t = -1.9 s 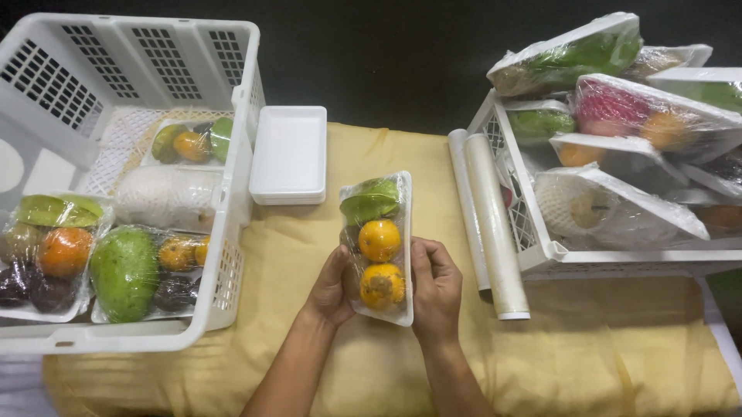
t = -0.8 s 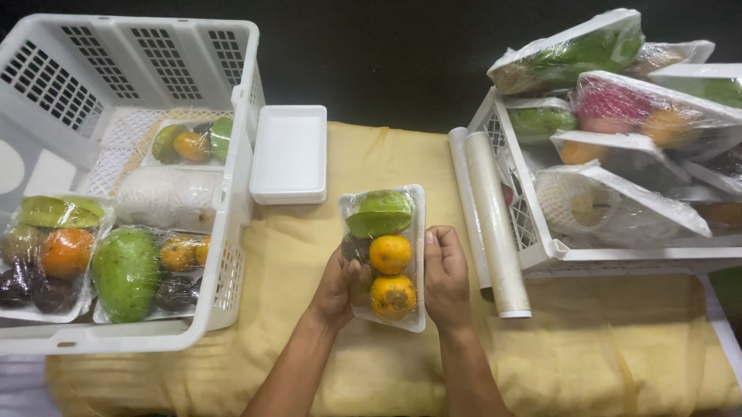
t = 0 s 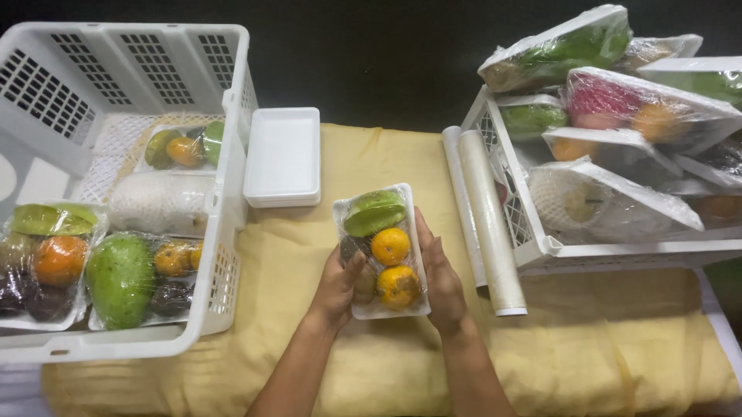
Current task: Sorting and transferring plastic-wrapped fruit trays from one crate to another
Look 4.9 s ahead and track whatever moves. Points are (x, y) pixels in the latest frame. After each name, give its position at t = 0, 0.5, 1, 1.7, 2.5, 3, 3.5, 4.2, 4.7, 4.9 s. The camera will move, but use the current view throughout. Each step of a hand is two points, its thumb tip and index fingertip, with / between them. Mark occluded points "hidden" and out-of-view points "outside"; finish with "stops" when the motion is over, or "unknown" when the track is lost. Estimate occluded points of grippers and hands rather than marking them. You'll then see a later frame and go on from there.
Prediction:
wrapped tray of starfruit, two oranges and kiwi: (381, 250) (360, 238) (371, 245) (248, 209) (36, 110) (64, 123) (70, 134) (83, 152) (80, 147) (81, 146)
left hand: (367, 246)/(377, 230) (328, 238)/(347, 219) (287, 233)/(349, 213) (104, 236)/(153, 176) outside (17, 151)/outside (43, 160)/(31, 172) (75, 174)/(52, 161) (78, 202)/(105, 176) (73, 208)/(107, 179)
right hand: (433, 243)/(403, 207) (424, 257)/(375, 253) (443, 252)/(406, 233) (362, 163)/(293, 163) (67, 50)/(82, 77) (50, 76)/(89, 77) (31, 81)/(86, 97) (99, 134)/(108, 144) (107, 124)/(128, 137) (108, 133)/(131, 117)

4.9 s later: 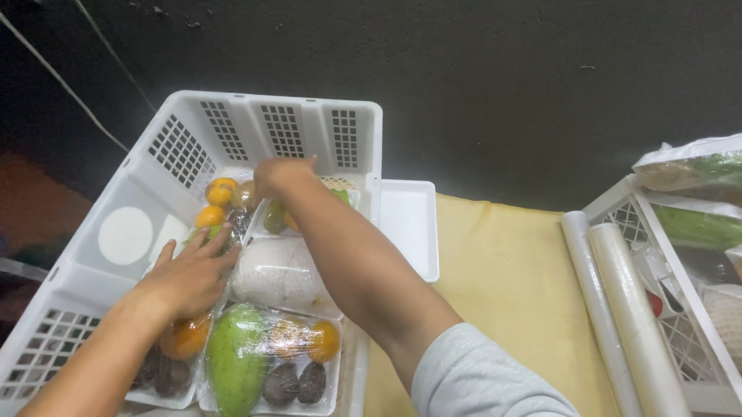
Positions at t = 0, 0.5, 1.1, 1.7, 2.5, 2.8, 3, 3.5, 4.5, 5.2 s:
wrapped tray of starfruit, two oranges and kiwi: (223, 213) (237, 219) (244, 230) stops
wrapped tray of two pears in foam nets: (726, 322) (726, 322) (726, 322) outside outside outside outside outside outside (544, 340)
left hand: (212, 280)/(240, 247) (238, 267)/(241, 237) (595, 414)/(603, 353) outside outside outside outside outside outside outside/(517, 319)
right hand: (249, 203)/(265, 184) (371, 234)/(342, 200) outside outside outside outside outside outside outside (714, 375)/(633, 343)

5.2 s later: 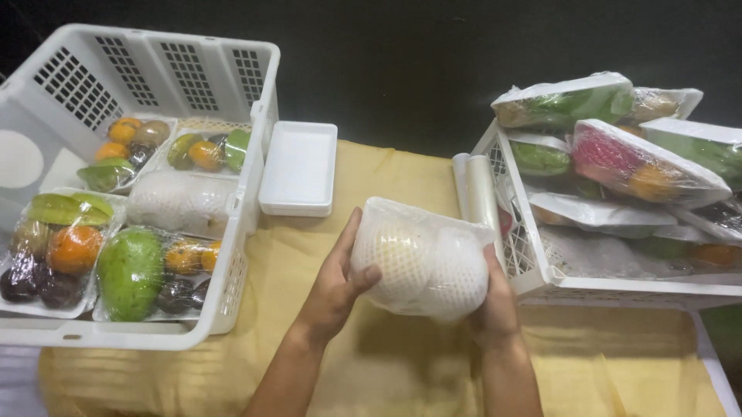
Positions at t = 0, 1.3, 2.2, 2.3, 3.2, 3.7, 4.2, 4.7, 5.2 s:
wrapped tray of two pears in foam nets: (422, 259) (384, 274) (398, 293) (406, 292) (422, 289) (432, 299) (412, 301) (429, 291) (426, 290)
cream-colored roll of cling film: (483, 203) (446, 223) stops
left hand: (381, 269)/(356, 210) (328, 254)/(350, 245) (355, 253)/(366, 262) (366, 258)/(373, 266) (365, 245)/(369, 258) (390, 258)/(397, 269) (371, 268)/(386, 284) (379, 309)/(385, 302) (362, 302)/(382, 292)
right hand: (485, 235)/(452, 229) (449, 267)/(447, 234) (443, 274)/(426, 269) (446, 274)/(430, 274) (459, 273)/(442, 268) (462, 286)/(449, 288) (443, 287)/(433, 291) (470, 276)/(450, 278) (468, 276)/(453, 279)

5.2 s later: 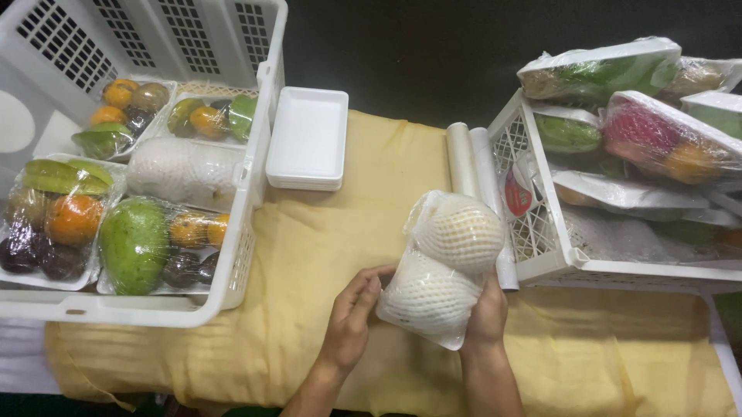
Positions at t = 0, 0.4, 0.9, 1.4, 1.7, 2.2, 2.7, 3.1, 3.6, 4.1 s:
wrapped tray of two pears in foam nets: (442, 269) (411, 285) (415, 296) (414, 288) (411, 282) (409, 284) (409, 284) (407, 283) (414, 283) (401, 265)
left hand: (376, 280)/(396, 270) (372, 232)/(393, 243) (373, 232)/(383, 244) (377, 260)/(385, 238) (379, 276)/(398, 247) (384, 276)/(402, 253) (384, 278)/(403, 252) (379, 277)/(401, 251) (390, 271)/(407, 252) (371, 263)/(385, 234)
right hand: (487, 256)/(469, 259) (459, 261)/(440, 255) (463, 273)/(440, 270) (459, 259)/(446, 247) (459, 248)/(448, 247) (459, 245)/(460, 270) (462, 241)/(456, 266) (463, 241)/(456, 262) (450, 245)/(452, 224) (441, 297)/(432, 260)

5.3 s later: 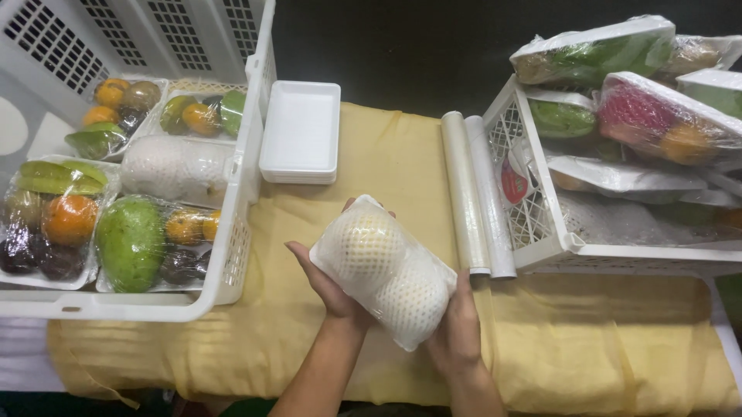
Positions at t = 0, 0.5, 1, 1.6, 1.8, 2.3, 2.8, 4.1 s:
wrapped tray of two pears in foam nets: (383, 270) (352, 195) (93, 18) (185, 46) (186, 48) (191, 59) (199, 62) (199, 62)
wrapped tray of green mango, orange and kiwi: (594, 52) (594, 52) (594, 52) (594, 52) (594, 52) (594, 52) (594, 52) (581, 61)
left hand: (286, 245)/(362, 202) (180, 188)/(251, 141) outside (137, 0)/(139, 24) outside/(144, 33) (153, 13)/(136, 46) outside (578, 27)/(525, 53)
right hand: (468, 269)/(418, 251) (471, 185)/(419, 156) outside (173, 18)/(223, 17) (178, 19)/(226, 27) (193, 27)/(222, 36) (266, 22)/outside (643, 22)/(673, 14)

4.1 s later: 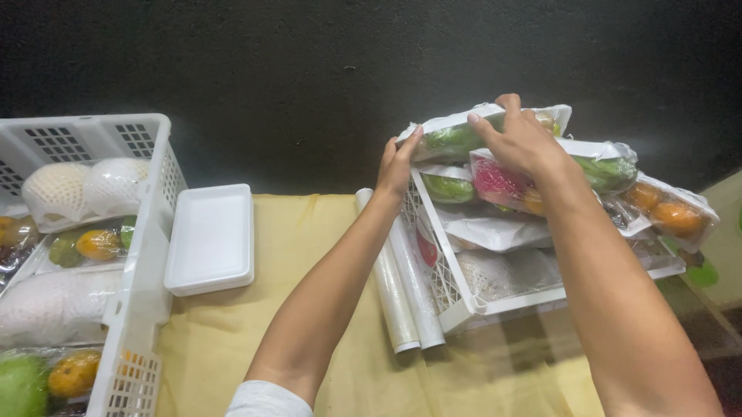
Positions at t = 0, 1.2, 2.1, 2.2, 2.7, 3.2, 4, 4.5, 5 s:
wrapped tray of green mango, orange and kiwi: (454, 136) (320, 287) (304, 312) (302, 314) (318, 316) (318, 323) (314, 320) (312, 319) (315, 305)
left hand: (422, 128)/(400, 141) (284, 280)/(271, 262) (230, 320)/(239, 306) (231, 319)/(240, 305) (232, 321)/(250, 304) (245, 326)/(253, 320) (249, 324)/(262, 308) (252, 324)/(245, 315) (240, 342)/(255, 296)
right hand: (475, 116)/(499, 104) (344, 264)/(374, 248) (382, 308)/(360, 283) (377, 310)/(355, 283) (375, 299)/(361, 283) (376, 299)/(358, 285) (370, 303)/(356, 287) (365, 304)/(353, 291) (360, 313)/(360, 291)

